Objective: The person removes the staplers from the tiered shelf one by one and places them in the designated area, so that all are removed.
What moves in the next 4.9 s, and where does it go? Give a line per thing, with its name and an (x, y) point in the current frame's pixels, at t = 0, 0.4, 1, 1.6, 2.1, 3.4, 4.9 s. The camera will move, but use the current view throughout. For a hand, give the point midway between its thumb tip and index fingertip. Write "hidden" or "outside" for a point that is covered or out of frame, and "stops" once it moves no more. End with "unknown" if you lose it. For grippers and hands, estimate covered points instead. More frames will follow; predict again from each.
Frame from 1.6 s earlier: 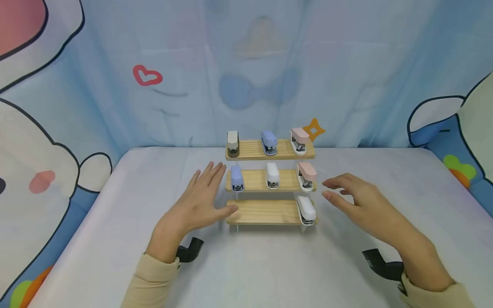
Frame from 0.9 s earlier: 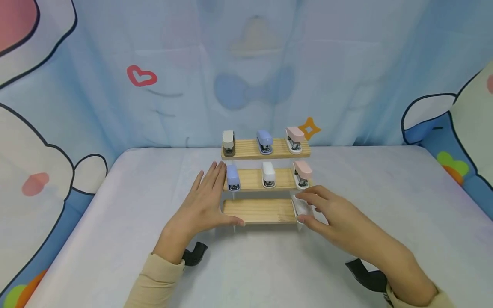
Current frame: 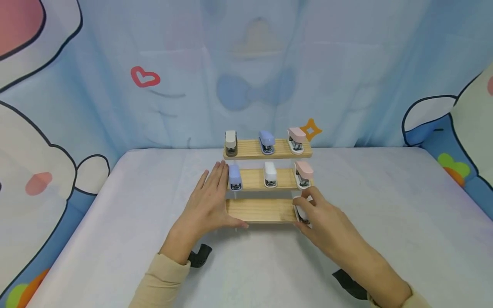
white mini stapler: (303, 211) (307, 211) (323, 210) (333, 197) (335, 183) (334, 182) hidden
right hand: (306, 212) (310, 210) (324, 208) (335, 195) (339, 183) (341, 183) (329, 165)

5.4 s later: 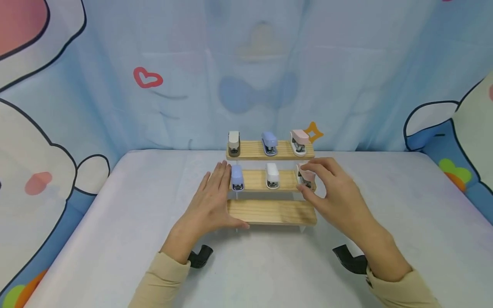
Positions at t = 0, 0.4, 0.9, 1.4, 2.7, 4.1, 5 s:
pink mini stapler: (306, 176) (305, 178) (305, 178) (305, 179) (338, 171) (364, 171) (363, 179)
right hand: (312, 178) (309, 181) (314, 181) (314, 180) (342, 170) (370, 169) (369, 176)

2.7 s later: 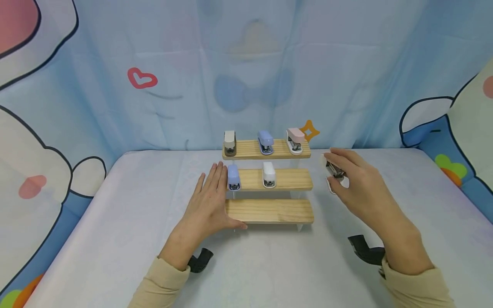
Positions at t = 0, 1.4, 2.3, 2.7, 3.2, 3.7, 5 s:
pink mini stapler: (334, 169) (360, 169) (359, 177) (357, 181) (356, 182) (356, 183) hidden
right hand: (339, 168) (366, 166) (366, 174) (365, 177) (363, 174) (364, 175) (346, 158)

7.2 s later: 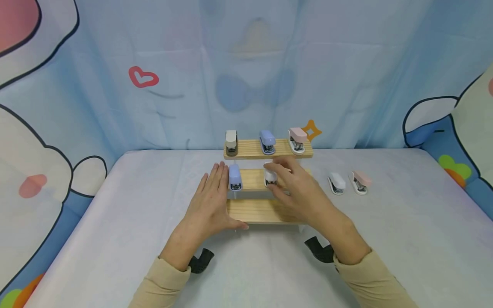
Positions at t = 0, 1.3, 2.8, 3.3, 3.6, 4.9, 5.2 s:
white mini stapler: (270, 176) (276, 180) (317, 170) (334, 165) (353, 162) (385, 168) (386, 171)
right hand: (279, 176) (282, 179) (323, 171) (339, 167) (357, 163) (385, 169) (386, 172)

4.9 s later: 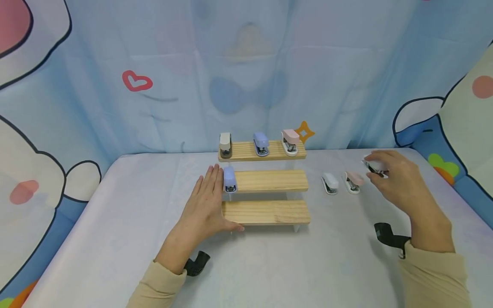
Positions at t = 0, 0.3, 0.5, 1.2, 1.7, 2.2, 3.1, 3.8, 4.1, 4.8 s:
white mini stapler: (375, 168) (377, 171) (377, 173) (377, 179) (375, 182) stops
right hand: (376, 168) (377, 171) (378, 173) (380, 179) (382, 180) (386, 166) (369, 154) (347, 158) (329, 162) (292, 176)

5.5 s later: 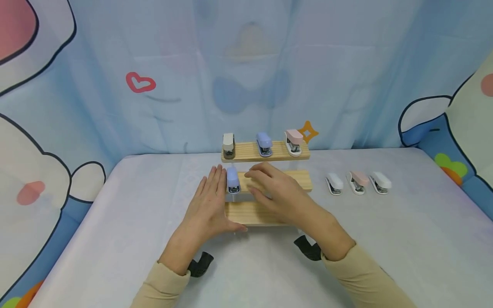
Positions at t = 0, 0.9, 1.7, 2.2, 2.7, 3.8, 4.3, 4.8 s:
blue mini stapler: (233, 180) (236, 182) (247, 185) (263, 180) (284, 182) (327, 181) (338, 184) (342, 187)
right hand: (261, 182) (246, 185) (254, 182) (269, 179) (290, 180) (330, 180) (340, 183) (345, 185)

